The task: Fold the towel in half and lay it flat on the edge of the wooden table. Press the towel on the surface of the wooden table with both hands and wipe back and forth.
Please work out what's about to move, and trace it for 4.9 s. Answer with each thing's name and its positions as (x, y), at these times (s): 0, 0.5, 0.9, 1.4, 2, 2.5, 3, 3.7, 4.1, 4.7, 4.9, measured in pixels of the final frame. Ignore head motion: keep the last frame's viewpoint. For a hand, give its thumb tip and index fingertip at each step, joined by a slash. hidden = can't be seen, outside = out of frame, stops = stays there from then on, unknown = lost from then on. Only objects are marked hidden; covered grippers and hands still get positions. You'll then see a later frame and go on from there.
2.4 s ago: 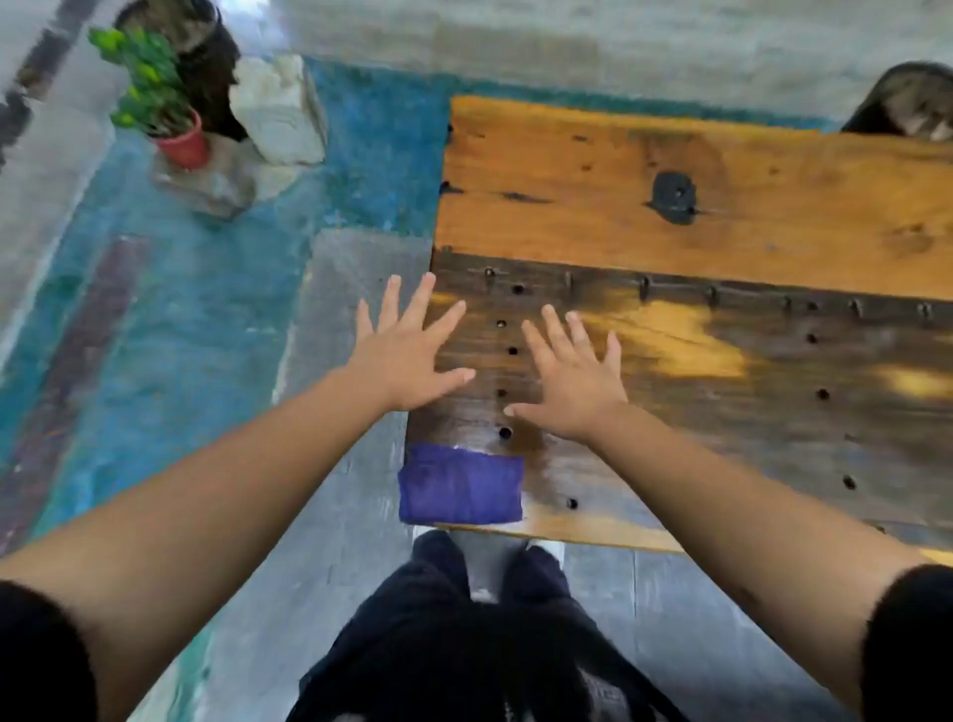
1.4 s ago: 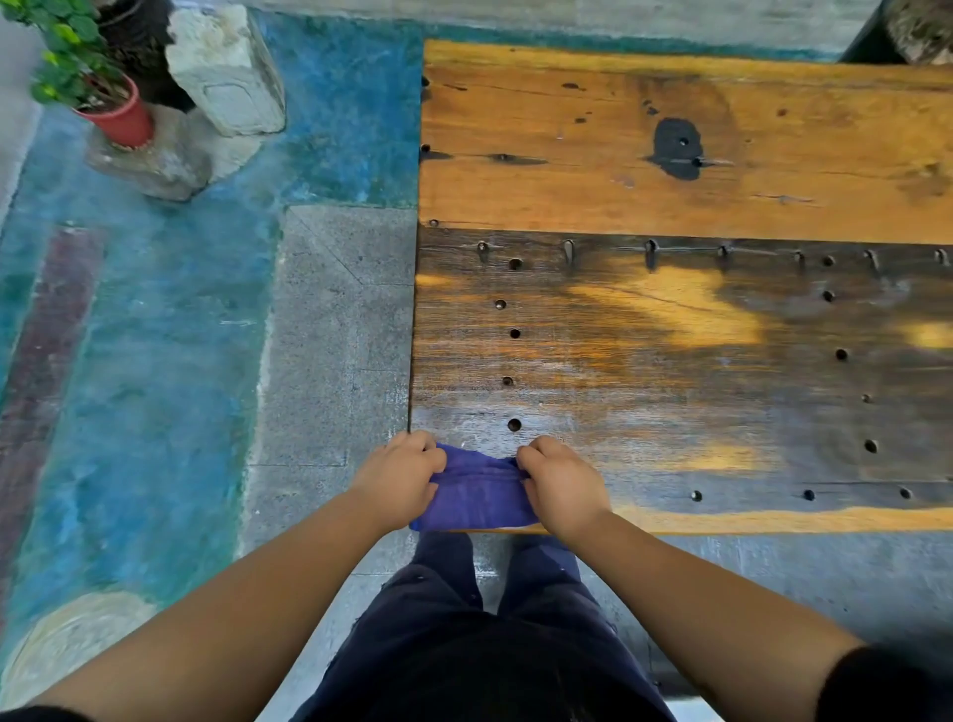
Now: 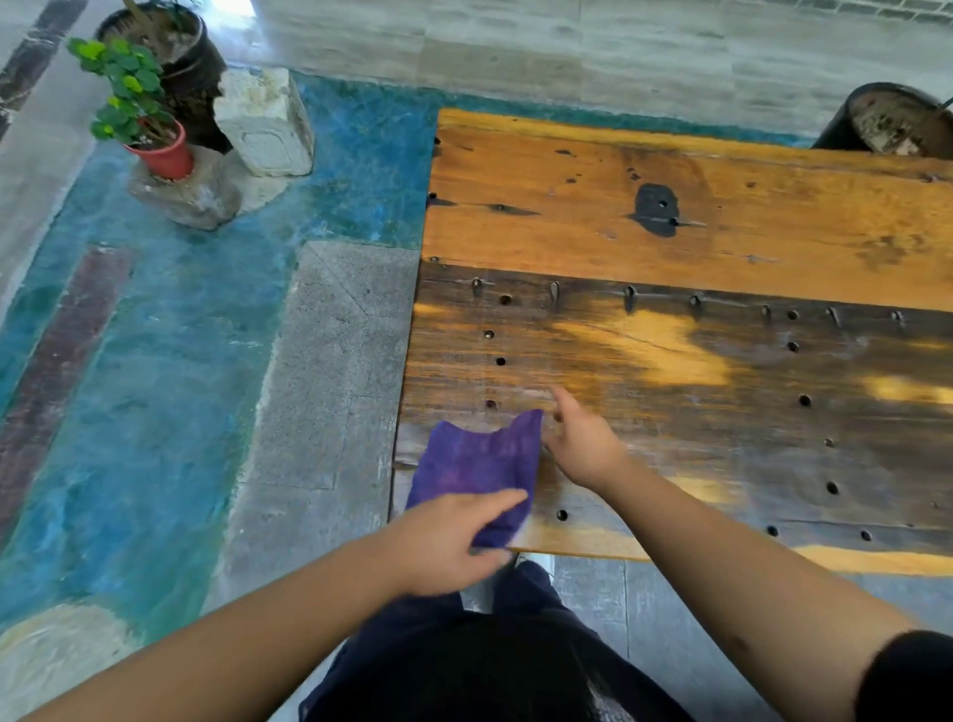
purple towel: (475, 473) (488, 486) (460, 481) (452, 472) (465, 374) (477, 259) (476, 162) (472, 134) (452, 294) (447, 466) (463, 468)
left hand: (505, 548)/(519, 491) (462, 492)/(464, 435) (433, 502)/(423, 438) (449, 491)/(440, 459) (462, 390)/(453, 363) (471, 286)/(460, 262) (471, 182)/(463, 155) (463, 150)/(454, 122) (445, 323)/(432, 298) (438, 486)/(425, 446) (454, 486)/(440, 445)
right hand: (547, 435)/(551, 390) (509, 520)/(521, 449) (489, 531)/(506, 451) (459, 491)/(477, 459) (471, 399)/(487, 373) (481, 283)/(490, 259) (479, 181)/(488, 161) (472, 147)/(478, 126) (455, 322)/(465, 299) (450, 491)/(464, 455) (463, 488)/(477, 454)

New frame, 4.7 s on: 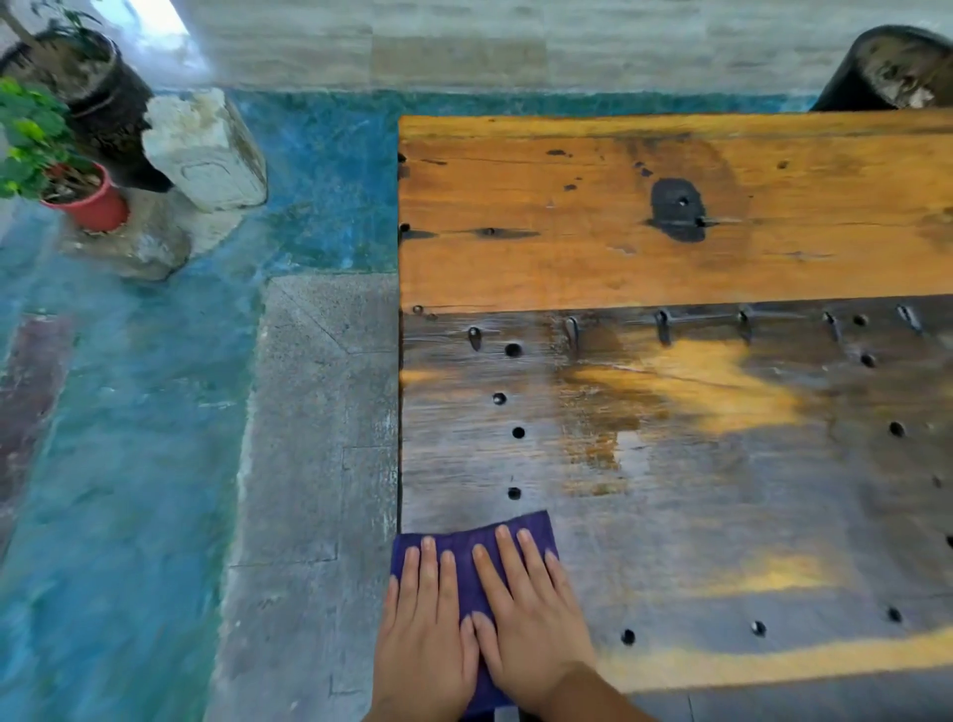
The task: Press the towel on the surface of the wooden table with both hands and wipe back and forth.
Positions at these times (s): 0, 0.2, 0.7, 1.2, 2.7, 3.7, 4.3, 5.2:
purple towel: (474, 613) (492, 614) (597, 611) (594, 545) (527, 146) (572, 473) (614, 617) (632, 476)
left hand: (463, 625)/(438, 562) (484, 624)/(457, 561) (588, 611)/(553, 546) (588, 543)/(563, 496) (524, 129)/(507, 103) (570, 476)/(545, 440) (610, 632)/(576, 559) (632, 474)/(602, 435)
right hand: (479, 627)/(489, 565) (496, 622)/(505, 562) (599, 612)/(598, 555) (596, 540)/(596, 497) (533, 128)/(533, 105) (582, 476)/(582, 426) (627, 635)/(618, 575) (636, 469)/(636, 425)

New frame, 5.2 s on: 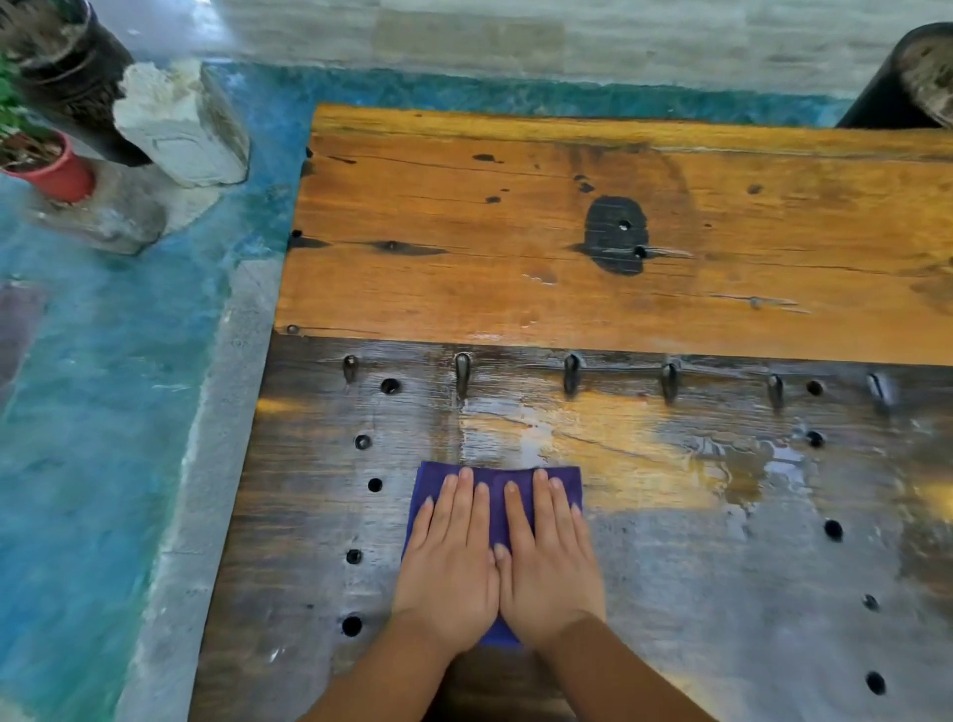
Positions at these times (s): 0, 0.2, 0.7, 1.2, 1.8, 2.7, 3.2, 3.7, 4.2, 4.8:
purple towel: (496, 551) (496, 478) (494, 407) (500, 331) (509, 175) (509, 274) (509, 643) (508, 652) (508, 665) outside
left hand: (492, 550)/(476, 496) (493, 470)/(477, 415) (487, 402)/(474, 359) (494, 319)/(486, 279) (504, 164)/(497, 128) (506, 268)/(497, 229) (499, 645)/(490, 592) (498, 645)/(483, 592) (503, 656)/(494, 583) outside/(580, 644)
right hand: (501, 543)/(517, 488) (503, 468)/(519, 415) (496, 398)/(507, 355) (505, 317)/(519, 280) (514, 161)/(527, 130) (515, 269)/(530, 231) (515, 643)/(528, 582) (516, 649)/(532, 591) (513, 667)/(528, 597) outside/(619, 654)

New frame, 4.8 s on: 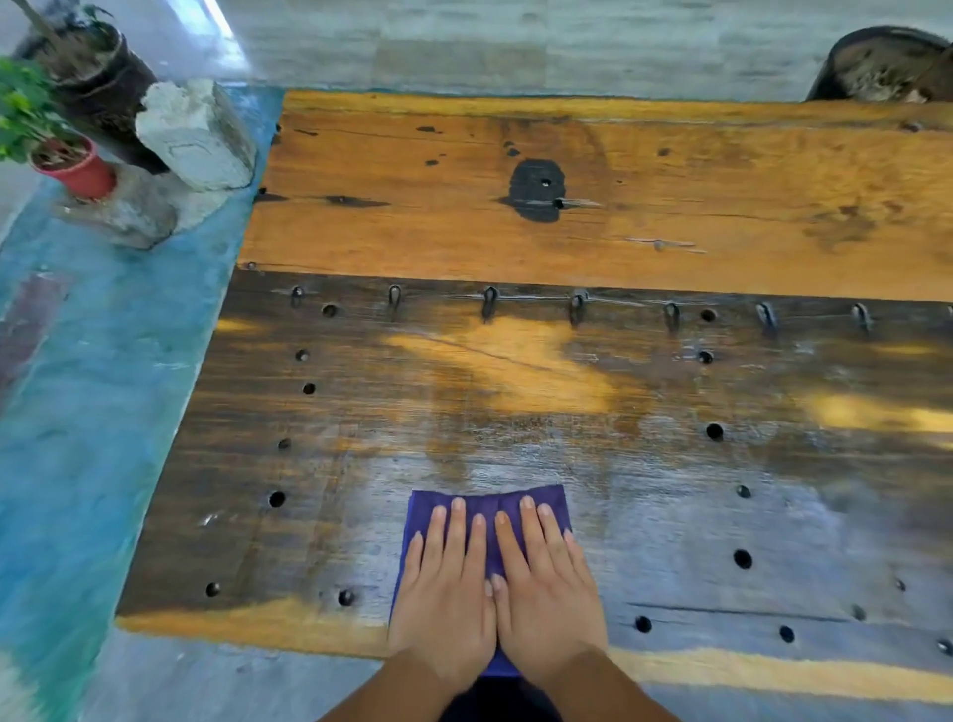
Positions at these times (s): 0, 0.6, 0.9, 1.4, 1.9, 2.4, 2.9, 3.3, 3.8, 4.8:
purple towel: (490, 581) (490, 569) (490, 442) (484, 325) (488, 250) (488, 143) (493, 124) (491, 125) (490, 279) (487, 585)
left hand: (486, 577)/(473, 517) (484, 581)/(473, 517) (487, 432)/(478, 386) (481, 315)/(471, 280) (487, 238)/(480, 208) (484, 137)/(476, 109) (487, 98)/(479, 84) (490, 112)/(479, 87) (488, 274)/(477, 239) (483, 588)/(470, 526)
right hand: (501, 581)/(511, 531) (496, 574)/(506, 522) (495, 435)/(507, 390) (488, 316)/(492, 299) (494, 237)/(504, 211) (493, 131)/(500, 104) (496, 97)/(504, 85) (496, 110)/(504, 87) (497, 273)/(510, 241) (495, 590)/(516, 535)

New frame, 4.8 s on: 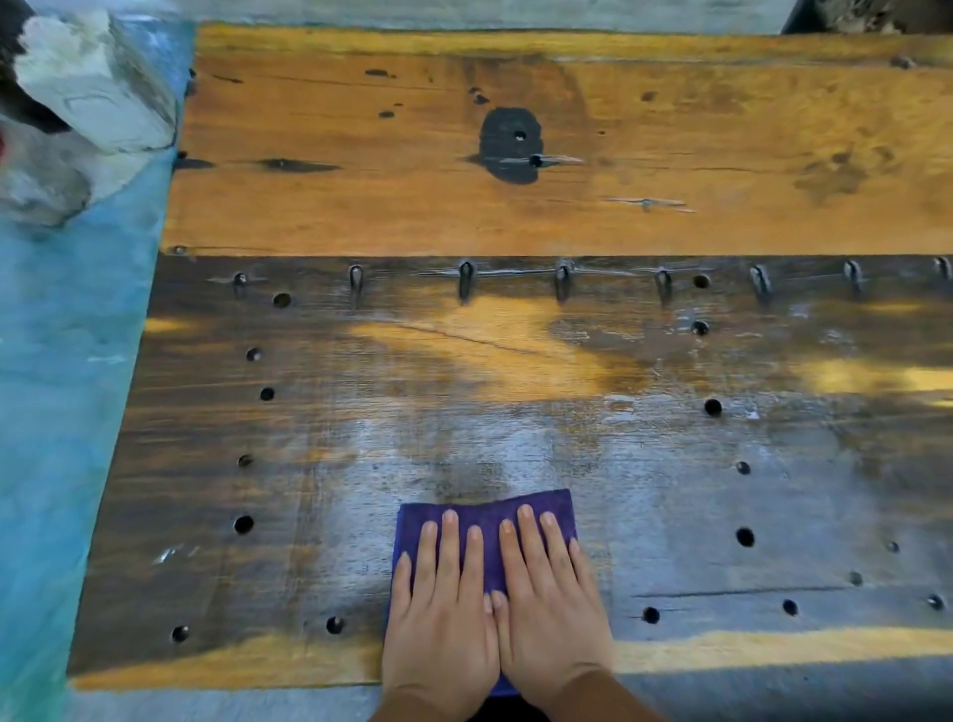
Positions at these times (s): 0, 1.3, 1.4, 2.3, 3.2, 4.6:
purple towel: (488, 591) (608, 538) (607, 518) (567, 311) (532, 85) (572, 471)
left hand: (485, 596)/(465, 530) (603, 537)/(579, 481) (600, 512)/(580, 455) (563, 308)/(549, 265) (529, 72)/(519, 39) (574, 478)/(551, 432)
right hand: (497, 596)/(514, 532) (617, 525)/(621, 465) (615, 505)/(622, 447) (572, 302)/(583, 261) (540, 69)/(547, 35) (586, 477)/(591, 433)

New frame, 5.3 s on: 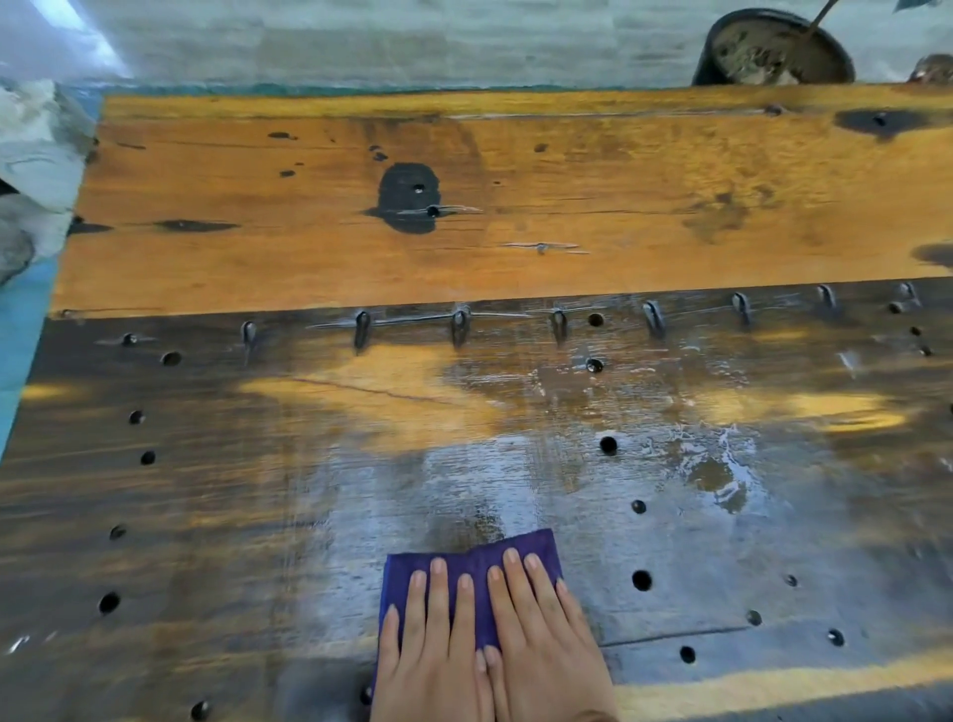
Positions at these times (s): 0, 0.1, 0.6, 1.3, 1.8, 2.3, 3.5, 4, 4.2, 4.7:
purple towel: (476, 639) (477, 637) (477, 635) (604, 624) (593, 597) (560, 438) (497, 128) (497, 136) (507, 188) (549, 432)
left hand: (477, 647)/(452, 571) (474, 639)/(450, 571) (476, 634)/(454, 574) (611, 635)/(580, 573) (598, 610)/(568, 546) (556, 434)/(539, 389) (495, 114)/(487, 85) (497, 129)/(489, 98) (506, 179)/(496, 150) (546, 427)/(530, 383)
right hand: (493, 635)/(504, 569) (494, 639)/(505, 567) (493, 648)/(502, 582) (624, 629)/(616, 566) (608, 588)/(600, 540) (565, 432)/(567, 386) (503, 112)/(508, 82) (505, 124)/(509, 93) (513, 177)/(516, 146) (560, 420)/(559, 372)

